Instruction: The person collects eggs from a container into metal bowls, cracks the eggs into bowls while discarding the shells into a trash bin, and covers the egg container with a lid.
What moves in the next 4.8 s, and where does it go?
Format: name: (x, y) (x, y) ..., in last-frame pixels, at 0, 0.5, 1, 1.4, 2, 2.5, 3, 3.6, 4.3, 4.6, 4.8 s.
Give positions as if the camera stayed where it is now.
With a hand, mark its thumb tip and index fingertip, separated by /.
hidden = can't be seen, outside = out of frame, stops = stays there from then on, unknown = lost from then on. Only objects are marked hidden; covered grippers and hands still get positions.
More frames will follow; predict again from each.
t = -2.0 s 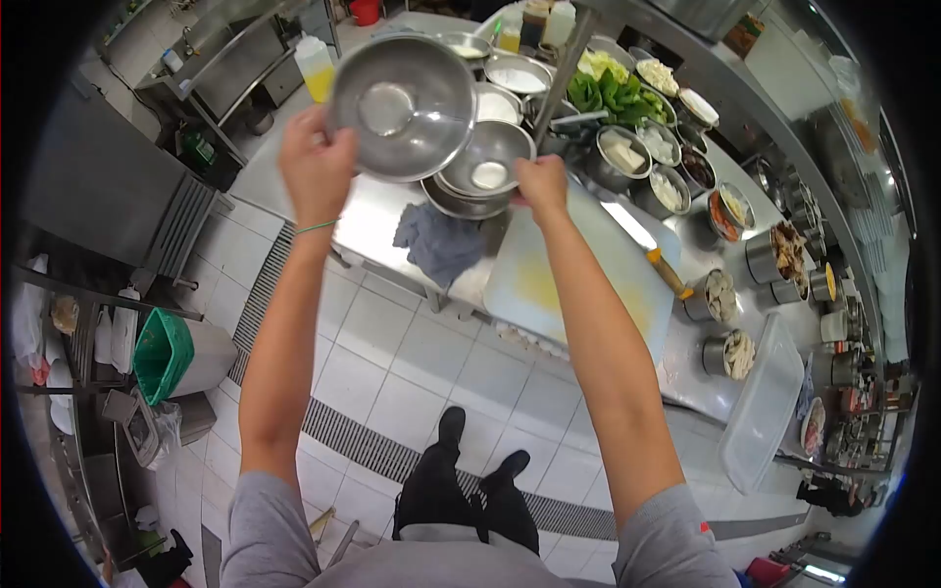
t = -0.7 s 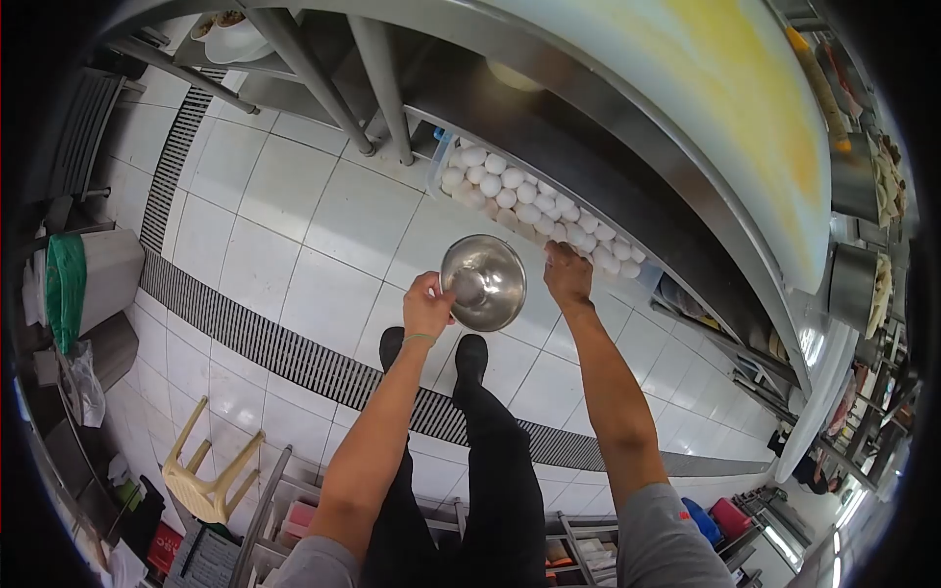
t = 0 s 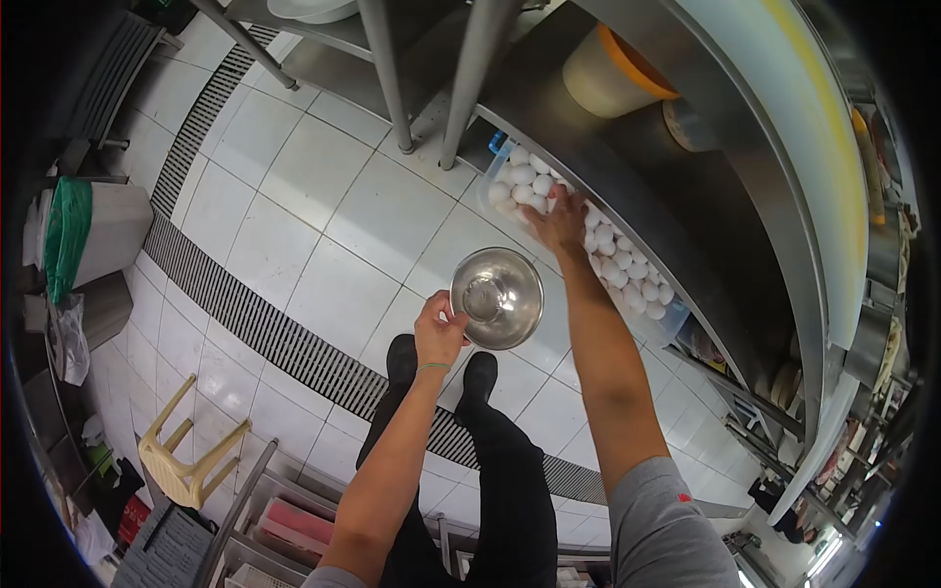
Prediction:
steel mixing bowl: (497, 298) (505, 302) (506, 294) (509, 289) (514, 290) (501, 309) (481, 291) (487, 289) (483, 287) (489, 278) (489, 275)
handful of white eggs: hidden hidden hidden (554, 216) (583, 229) (496, 304) (480, 287) (482, 290) (482, 281) (486, 271) (487, 269)
left hand: (463, 316)/(451, 322) (472, 315)/(460, 320) (474, 308)/(461, 313) (477, 300)/(466, 305) (480, 299)/(470, 304) (468, 323)/(463, 325) (450, 305)/(438, 311) (456, 306)/(459, 292) (451, 306)/(449, 297) (456, 296)/(449, 300) (457, 296)/(449, 300)
right hand: (529, 210)/(553, 192) (534, 222)/(548, 196) (546, 238)/(551, 200) (547, 238)/(548, 205) (572, 228)/(581, 212) (485, 319)/(494, 291) (535, 194)/(553, 186) (495, 275)/(508, 243) (545, 182)/(582, 166) (547, 185)/(563, 155) (556, 190)/(562, 160)

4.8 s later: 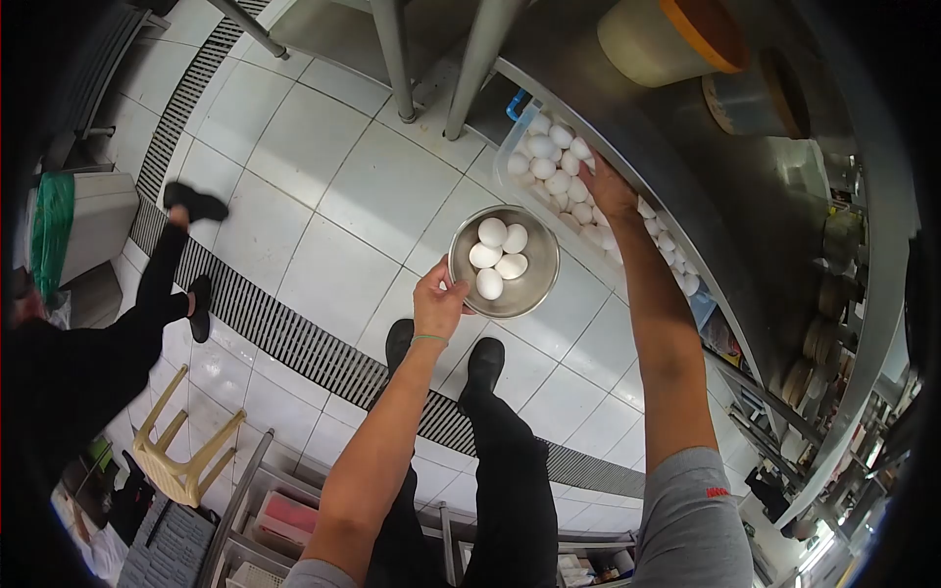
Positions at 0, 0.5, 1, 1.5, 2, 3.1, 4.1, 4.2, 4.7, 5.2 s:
steel mixing bowl: (504, 260) (508, 264) (501, 271) (501, 274) (517, 269) (529, 280) (512, 288) (507, 290) (476, 297) (486, 274)
left hand: (467, 283)/(458, 288) (474, 284)/(467, 288) (469, 302)/(462, 303) (466, 296)/(456, 302) (482, 289)/(479, 288) (493, 296)/(491, 294) (469, 322)/(473, 317) (465, 321)/(468, 317) (438, 322)/(440, 312) (448, 299)/(448, 290)
right hand: (579, 165)/(586, 132) (590, 204)/(590, 166) (501, 304)/(490, 264) (623, 168)/(643, 150) (619, 181)/(656, 169) (621, 248)/(649, 224) (479, 335)/(482, 300) (489, 328)/(491, 289) (525, 125)/(548, 118) (552, 167)/(576, 148)

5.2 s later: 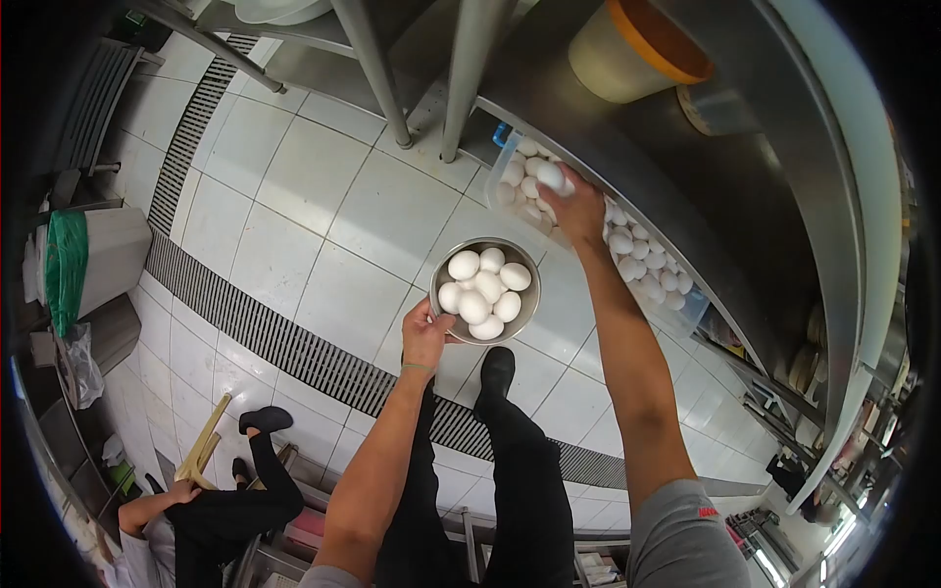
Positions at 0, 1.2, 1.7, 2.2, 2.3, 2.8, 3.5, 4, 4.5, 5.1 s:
steel mixing bowl: (485, 291) (529, 317) (508, 309) (501, 316) (498, 323) (498, 432) hidden hidden hidden hidden
white egg: hidden hidden hidden (626, 225) (632, 242) (708, 419) hidden hidden hidden hidden
left hand: (453, 316)/(452, 309) (498, 338)/(497, 335) (475, 332)/(476, 327) (466, 341)/(469, 328) (463, 351)/(466, 337) (436, 492)/(429, 482) unknown
right hand: (539, 188)/(560, 167) (592, 332)/(607, 304) (581, 217)/(604, 185) (612, 235)/(630, 219) (622, 251)/(640, 229) (680, 436)/(715, 399) unknown

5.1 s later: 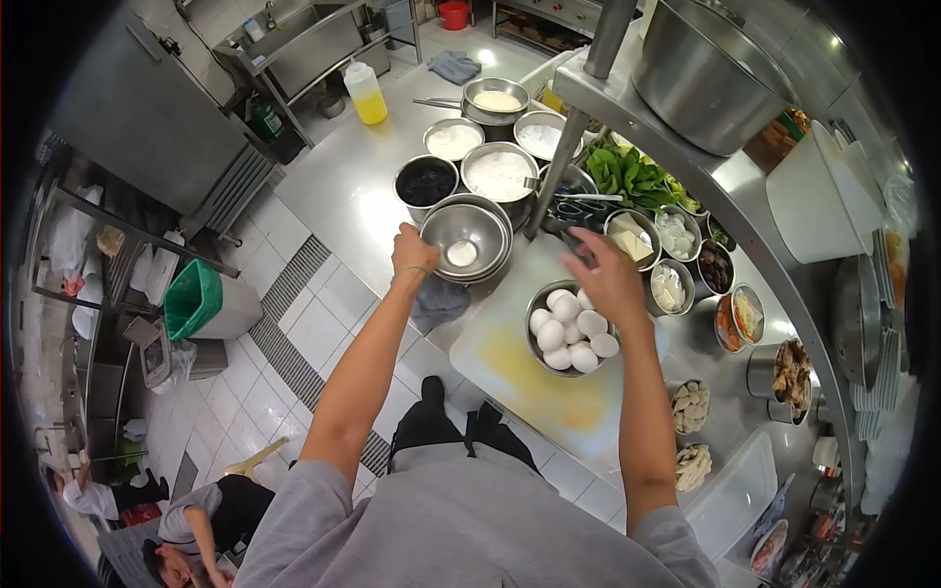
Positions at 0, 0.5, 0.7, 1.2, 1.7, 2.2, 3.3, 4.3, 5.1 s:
steel mixing bowl: (463, 240) (443, 224) (436, 205) (450, 222) (467, 228) (467, 242) hidden (470, 243) (470, 243)
trash bin with green liner: (207, 303) (207, 303) (207, 303) (207, 303) (207, 303) (207, 303) (198, 303) (324, 316) (378, 337)
white egg: hidden hidden hidden hidden (521, 272) (519, 265) (244, 307) (335, 360) (420, 392)
left hand: (432, 247)/(412, 232) (404, 211)/(407, 199) (391, 199)/(400, 186) (409, 212)/(416, 194) (425, 219)/(427, 199) (434, 229)/(432, 213) (206, 304)/(212, 309) (326, 365)/(325, 357) (371, 375)/(371, 375)
right hand: (566, 258)/(577, 234) (508, 238)/(518, 233) (512, 240)/(521, 240) (514, 245)/(521, 247) (517, 230)/(515, 235) (524, 227)/(528, 233) (246, 298)/(247, 302) (333, 357)/(334, 351) (419, 385)/(421, 378)

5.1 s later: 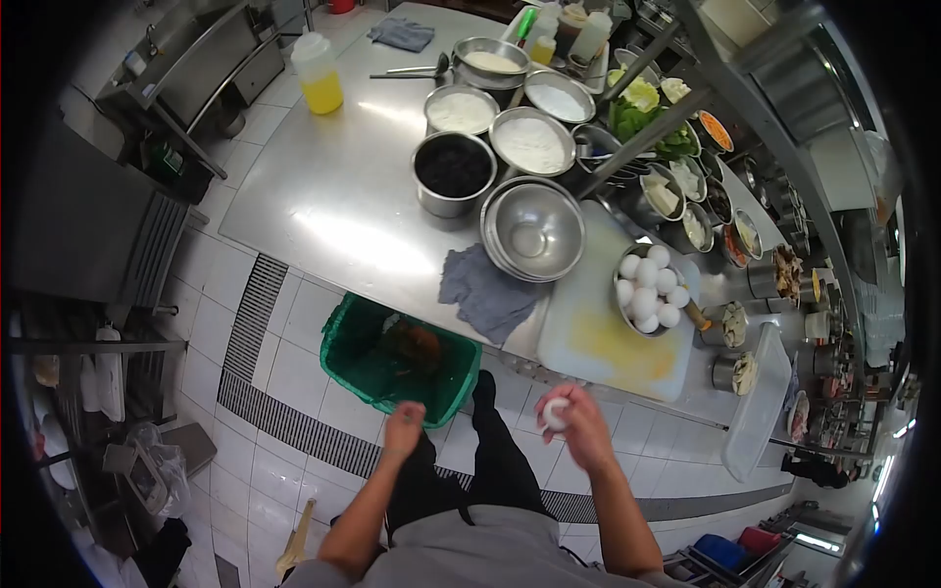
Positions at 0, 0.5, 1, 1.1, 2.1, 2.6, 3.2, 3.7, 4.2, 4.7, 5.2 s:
steel mixing bowl: (538, 229) (537, 229) (611, 206) (630, 215) (533, 226) stops
small steel bowl: hidden hidden (524, 229) (526, 233) (359, 241) (369, 236) stops
white egg: (557, 413) hidden hidden hidden (598, 245) (677, 182) (655, 151) (594, 196) (361, 236) (360, 206) (366, 344)
white egg: hidden hidden hidden hidden hidden hidden hidden (517, 367) (372, 463) (344, 438) (322, 418)
white egg: hidden hidden hidden hidden hidden hidden hidden (525, 411) (399, 492) (366, 472) (336, 452)
left hand: (423, 409)/(421, 409) (490, 223)/(474, 225) (493, 222)/(477, 216) (496, 231)/(475, 211) (345, 270)/(337, 285) (613, 306)/(598, 286) (644, 288)/(636, 274) (535, 378)/(509, 346) (380, 469)/(357, 446) (350, 447)/(332, 421) (312, 424)/(325, 406)
right hand: (554, 406)/(549, 397) (577, 241)/(595, 238) (650, 219)/(658, 230) (667, 229)/(672, 242) (589, 211)/(595, 227) (684, 170)/(667, 168) (660, 138)/(645, 138) (595, 189)/(584, 173) (363, 247)/(356, 226) (350, 223)/(358, 191) (367, 355)/(356, 327)

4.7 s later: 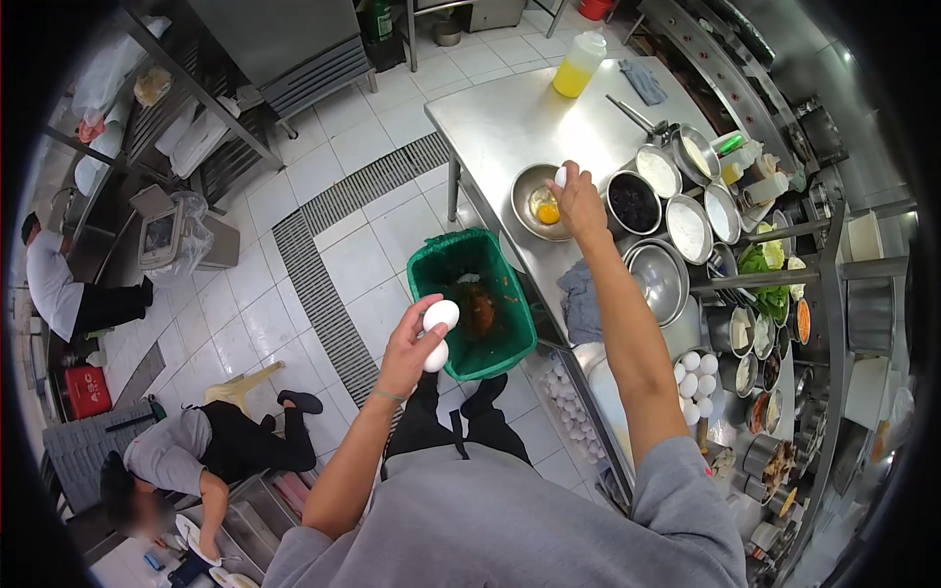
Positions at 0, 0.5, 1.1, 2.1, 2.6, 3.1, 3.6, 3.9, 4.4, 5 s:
white egg: (563, 178) (501, 268) hidden hidden hidden hidden hidden hidden hidden hidden
white egg: (441, 316) (432, 290) (649, 326) (733, 284) (545, 189) (542, 182) (597, 161) (483, 284) hidden hidden
white egg: (434, 354) (420, 323) (547, 350) (440, 336) (402, 360) (397, 354) (403, 339) (407, 306) (686, 314) (760, 311)
left hand: (444, 325)/(439, 298) (425, 287)/(439, 284) (584, 328)/(583, 321) (454, 303)/(463, 303) (409, 328)/(420, 326) (401, 322)/(413, 322) (396, 322)/(408, 308) (418, 305)/(400, 277) (597, 344)/(582, 289) (484, 340)/(474, 319)
right hand: (548, 182)/(568, 167) (495, 276)/(504, 251) (655, 338)/(657, 306) (735, 275)/(735, 270) (537, 197)/(548, 181) (530, 188)/(546, 172) (583, 153)/(593, 151) (477, 298)/(482, 266) (683, 316)/(687, 299) (770, 307)/(760, 298)

